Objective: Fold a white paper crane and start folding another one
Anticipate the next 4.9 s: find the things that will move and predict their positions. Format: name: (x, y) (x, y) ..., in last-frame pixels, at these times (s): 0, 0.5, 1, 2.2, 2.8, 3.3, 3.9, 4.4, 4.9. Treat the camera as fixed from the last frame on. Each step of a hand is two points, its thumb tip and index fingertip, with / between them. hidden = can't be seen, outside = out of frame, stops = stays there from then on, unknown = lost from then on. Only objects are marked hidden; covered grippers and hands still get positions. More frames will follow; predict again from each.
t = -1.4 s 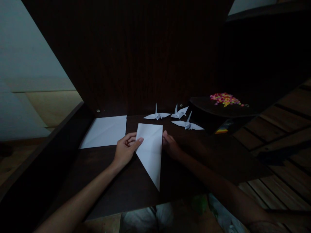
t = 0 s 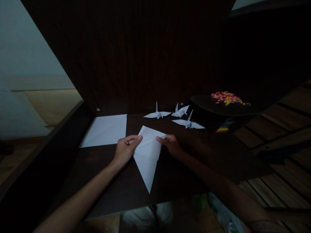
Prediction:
partly folded white paper: (148, 151) (148, 157) (148, 161) (157, 150) (158, 149) (160, 148) (157, 151) (158, 150) (152, 135)
left hand: (143, 138)/(143, 140) (143, 138)/(141, 140) (141, 136)/(140, 139) (147, 141)/(143, 146) (147, 144)/(146, 139) (150, 152)/(149, 136) (146, 145)/(141, 130) (151, 149)/(149, 149) (141, 138)/(141, 140)
right hand: (157, 137)/(158, 145) (155, 141)/(157, 148) (154, 144)/(156, 149) (159, 133)/(163, 139) (161, 131)/(163, 137) (163, 129)/(166, 136) (160, 133)/(163, 138) (162, 130)/(164, 136) (158, 136)/(161, 131)

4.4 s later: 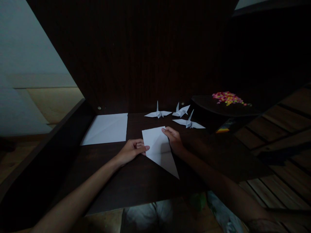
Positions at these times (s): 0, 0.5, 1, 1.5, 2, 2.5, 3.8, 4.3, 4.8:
partly folded white paper: (158, 149) (152, 134) (157, 143) (154, 142) (150, 139) (150, 140) (151, 139) (152, 141) (152, 143)
left hand: (151, 148)/(150, 148) (141, 136)/(142, 139) (142, 150)/(152, 145) (149, 156)/(148, 144) (145, 149)/(144, 132) (145, 149)/(140, 129) (146, 149)/(142, 130) (147, 151)/(143, 130) (147, 153)/(144, 131)
right hand: (162, 129)/(164, 135) (158, 135)/(162, 130) (159, 135)/(160, 134) (157, 144)/(157, 129) (156, 149)/(157, 125) (157, 149)/(154, 127) (158, 144)/(153, 144) (153, 163)/(146, 143) (152, 159)/(147, 142)

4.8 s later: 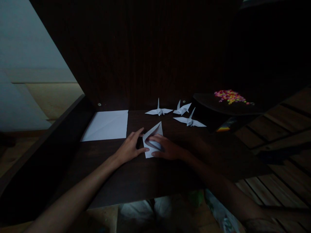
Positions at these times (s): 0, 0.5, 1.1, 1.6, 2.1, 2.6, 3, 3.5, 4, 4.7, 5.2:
partly folded white paper: (153, 140) (154, 141) (154, 143) (150, 139) (150, 139) (150, 140) (146, 142) (148, 141) (150, 141) (152, 140) (148, 139)
left hand: (147, 150)/(144, 128) (148, 150)/(146, 130) (148, 151)/(149, 136) (143, 144)/(147, 129) (140, 145)/(150, 130) (146, 141)/(146, 126) (138, 138)/(141, 125) (143, 139)/(145, 127) (144, 143)/(146, 128) (148, 151)/(156, 142) (151, 156)/(147, 155)
right hand: (152, 156)/(147, 140) (150, 161)/(145, 139) (159, 156)/(150, 144) (155, 152)/(147, 143) (156, 155)/(144, 143) (153, 159)/(145, 143) (152, 150)/(144, 142) (151, 150)/(143, 144) (151, 150)/(145, 145) (152, 149)/(150, 150) (152, 148)/(146, 146)

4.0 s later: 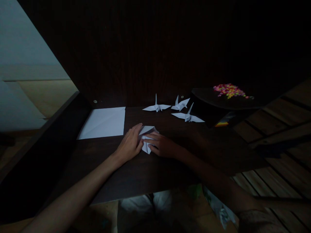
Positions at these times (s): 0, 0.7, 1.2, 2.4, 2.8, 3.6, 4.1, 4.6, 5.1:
left hand: (142, 140)/(143, 124) (145, 147)/(153, 139) (148, 152)/(145, 151) (148, 157)/(147, 149) (149, 160)/(148, 153) (137, 136)/(139, 137) (139, 137)/(141, 132) stops
right hand: (148, 146)/(142, 141) (150, 146)/(148, 147) (150, 145)/(143, 142) (147, 143)/(143, 143) (147, 145)/(144, 141) (152, 142)/(150, 143) (160, 145)/(151, 144) (156, 145)/(152, 143) (155, 147)/(151, 143)

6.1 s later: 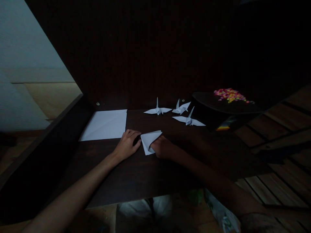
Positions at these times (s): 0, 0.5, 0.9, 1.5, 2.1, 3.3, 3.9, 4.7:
left hand: (141, 140)/(143, 134) (139, 139)/(143, 132) (140, 140)/(145, 132) (147, 151)/(151, 133) (140, 150)/(150, 135) (147, 154)/(152, 137) (144, 155)/(153, 140) (140, 147)/(148, 136)
right hand: (154, 149)/(149, 147) (155, 149)/(151, 147) (159, 148)/(153, 149) (156, 145)/(155, 149) (158, 145)/(160, 151) (153, 143)/(148, 135) (153, 147)/(148, 135) (153, 147)/(151, 132)

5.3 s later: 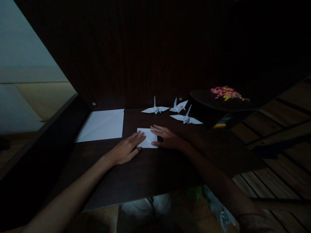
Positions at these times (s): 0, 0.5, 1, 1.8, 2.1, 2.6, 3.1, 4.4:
partly folded white paper: (147, 138) (147, 142) (147, 141) (149, 141) (149, 140) (149, 135) (149, 136) (146, 146)
left hand: (140, 148)/(146, 137) (139, 142)/(139, 133) (140, 144)/(140, 132) (142, 153)/(144, 136) (143, 155)/(146, 136) (141, 145)/(144, 137) (141, 142)/(144, 136) (145, 145)/(146, 134)
right hand: (152, 146)/(148, 131) (153, 147)/(147, 134) (150, 146)/(147, 133) (151, 151)/(147, 136) (153, 151)/(147, 135) (157, 147)/(146, 137) (152, 147)/(146, 137) (150, 152)/(144, 142)

